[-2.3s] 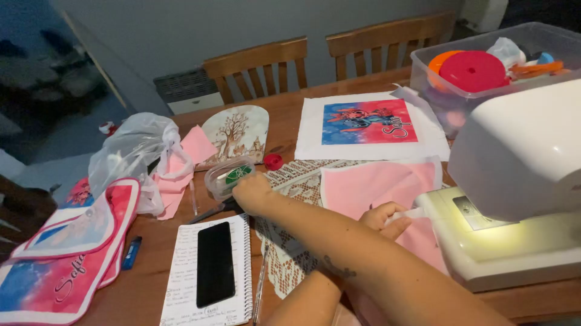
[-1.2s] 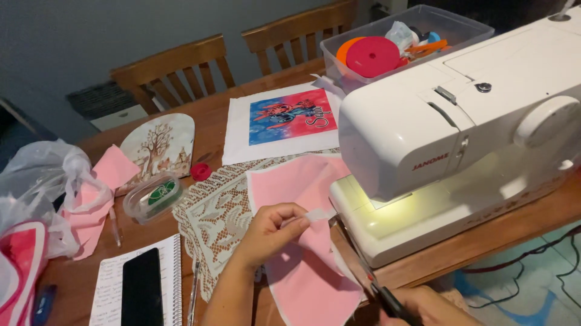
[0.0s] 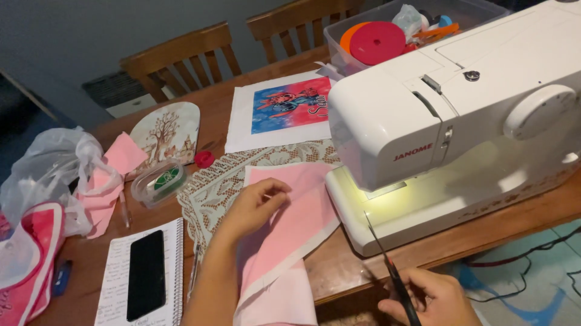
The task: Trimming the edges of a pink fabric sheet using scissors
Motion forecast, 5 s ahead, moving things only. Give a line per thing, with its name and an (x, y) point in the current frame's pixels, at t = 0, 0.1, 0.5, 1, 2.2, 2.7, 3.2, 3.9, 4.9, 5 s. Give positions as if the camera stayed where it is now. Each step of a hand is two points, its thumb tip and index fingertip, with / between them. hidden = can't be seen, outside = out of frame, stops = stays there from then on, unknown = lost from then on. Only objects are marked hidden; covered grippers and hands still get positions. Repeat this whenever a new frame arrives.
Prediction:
black-handled scissors: (391, 268) (395, 269) (575, 244) (540, 201) (568, 153) (555, 184) (535, 230) (342, 221) outside outside
pink fabric sheet with white edges: (289, 231) (291, 232) (262, 221) (279, 195) (283, 229) (295, 203) (292, 200) (287, 204) (293, 212) (294, 214)
white Janome sewing machine: (454, 136) (454, 136) (454, 136) (453, 134) (420, 137) stops
left hand: (286, 197)/(290, 194) (281, 196)/(289, 182) (261, 182)/(250, 172) (374, 248)/(352, 182) (299, 133)/(300, 143) (308, 212)/(302, 185) (279, 261)/(290, 285) (344, 311)/(349, 317) (349, 305)/(360, 311) (349, 306)/(356, 299)
right hand: (380, 304)/(389, 287) (384, 304)/(397, 295) (502, 230)/(518, 221) (510, 192)/(561, 174) (540, 148)/(570, 141) (554, 158)/(545, 178) (518, 265)/(500, 232) (343, 258)/(346, 240) outside/(424, 325) outside

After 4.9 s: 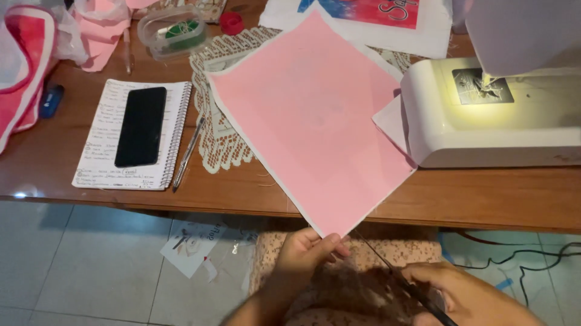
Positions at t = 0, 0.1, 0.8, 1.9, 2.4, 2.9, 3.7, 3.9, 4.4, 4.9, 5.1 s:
black-handled scissors: (399, 278) (405, 289) (367, 274) (365, 273) (360, 269) (360, 268) (355, 265) (357, 265) (352, 264) stops
pink fabric sheet with white edges: (313, 120) (314, 123) (318, 123) (325, 126) (321, 133) (323, 135) (320, 139) (321, 139) (317, 142) stops
left hand: (333, 234)/(341, 243) (332, 235)/(341, 232) (336, 245)/(330, 255) (342, 252)/(345, 261) (345, 259)/(345, 270) (334, 247)/(341, 255) (336, 253)/(339, 256) (341, 254)/(349, 265) (341, 259)/(346, 265) (322, 249)/(327, 256) (325, 248)/(330, 260)
right hand: (404, 303)/(397, 276) (412, 318)/(402, 298) (370, 310)/(383, 307) (372, 304)/(386, 297) (366, 303)/(376, 292) (362, 307)/(372, 289) (362, 300)/(370, 281) (361, 302)/(378, 290) (362, 297)/(381, 288) (356, 305)/(378, 284) (358, 303)/(377, 284)

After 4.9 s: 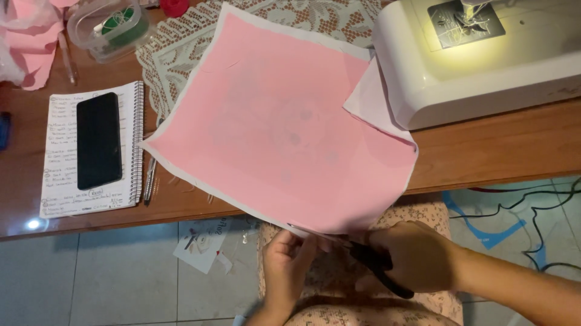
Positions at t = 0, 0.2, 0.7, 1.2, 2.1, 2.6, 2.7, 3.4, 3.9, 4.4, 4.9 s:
black-handled scissors: (346, 244) (345, 243) (340, 242) (345, 246) (331, 242) (333, 244) (331, 244) (320, 242) (321, 240) (313, 240) (310, 242)
pink fabric sheet with white edges: (281, 128) (282, 129) (281, 129) (280, 132) (281, 136) (283, 139) (282, 138) (284, 141) (284, 141) (285, 144) (288, 145)
left hand: (315, 235)/(321, 242) (317, 235)/(324, 246) (321, 240)/(326, 248) (305, 237)/(309, 236) (312, 241)/(318, 247) (294, 237)/(298, 226) (295, 237)/(299, 227) (302, 243)/(302, 248) (293, 240)/(296, 237) (284, 238)/(291, 227) (288, 242)/(288, 254)
right hand: (358, 287)/(379, 260) (360, 284)/(379, 260) (356, 286)/(359, 253) (362, 277)/(362, 255) (350, 286)/(360, 257) (348, 275)/(368, 258) (348, 280)/(367, 257) (340, 287)/(369, 255) (342, 275)/(369, 255) (330, 284)/(364, 255) (327, 287)/(359, 256)

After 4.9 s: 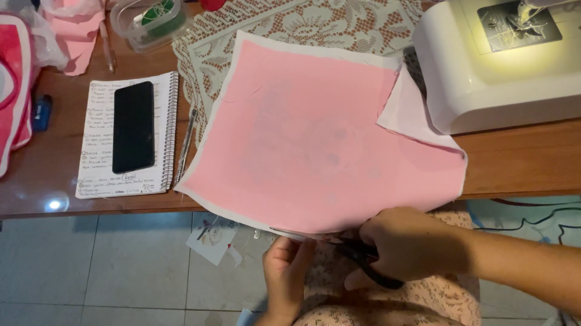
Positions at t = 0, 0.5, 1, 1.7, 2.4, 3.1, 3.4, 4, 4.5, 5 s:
black-handled scissors: (334, 242) (330, 242) (332, 244) (326, 242) (316, 241) (315, 242) (307, 242) (303, 241) (299, 242) (294, 243)
pink fabric sheet with white edges: (315, 143) (315, 145) (316, 147) (317, 149) (320, 147) (320, 148) (320, 149) (324, 148) (327, 148) (329, 148)
left hand: (310, 240)/(309, 252) (315, 244)/(312, 255) (300, 239)/(300, 241) (298, 241)/(302, 234) (303, 245)/(302, 249) (280, 241)/(281, 238) (279, 240)/(282, 232) (283, 240)/(286, 237) (283, 242)/(280, 251) (287, 242)/(283, 247)
right hand: (351, 288)/(384, 259) (348, 289)/(379, 260) (350, 284)/(379, 258) (342, 282)/(377, 258) (332, 284)/(361, 256) (351, 262)/(357, 256) (324, 287)/(348, 255) (319, 284)/(343, 252) (323, 271)/(325, 248) (328, 258)/(333, 251)

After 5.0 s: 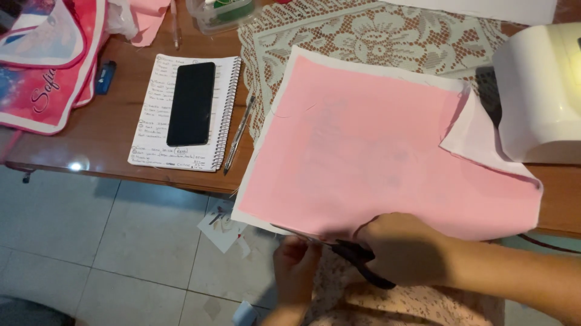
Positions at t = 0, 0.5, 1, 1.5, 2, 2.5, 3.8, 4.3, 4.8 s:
black-handled scissors: (330, 243) (323, 243) (316, 241) (310, 240) (300, 239) (292, 239) (284, 241) (286, 255) (359, 161)
pink fabric sheet with white edges: (377, 155) (378, 156) (380, 157) (381, 156) (380, 157) (380, 157) (370, 163) (371, 164) (366, 173)
left hand: (318, 241)/(314, 245) (323, 242)/(319, 244) (326, 244)/(323, 242) (328, 249)/(328, 245) (328, 249)/(328, 239) (323, 257)/(320, 247) (320, 257)/(316, 236) (297, 241)/(297, 235) (254, 214)/(257, 216)
right hand: (366, 263)/(370, 258) (345, 276)/(368, 262) (339, 274)/(353, 258) (336, 265)/(351, 257) (312, 289)/(324, 257) (312, 276)/(331, 252) (307, 269)/(320, 247) (327, 259)/(329, 253) (384, 197)/(404, 180)

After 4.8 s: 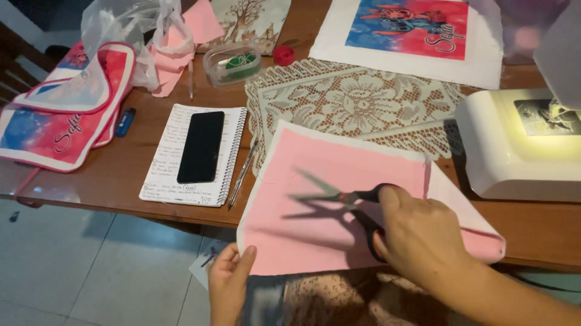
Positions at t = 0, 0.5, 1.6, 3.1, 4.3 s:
black-handled scissors: (347, 197) (327, 108) (414, 325) (387, 322) (377, 314)
pink fabric sheet with white edges: (354, 208) (349, 179) (359, 172) (356, 172) (360, 179)
left hand: (251, 248)/(254, 250) (320, 263)/(322, 251) (359, 279)/(357, 275) (352, 284)/(355, 278) (362, 301)/(361, 310)
right hand: (370, 229)/(387, 214) (333, 134)/(357, 114) outside outside outside

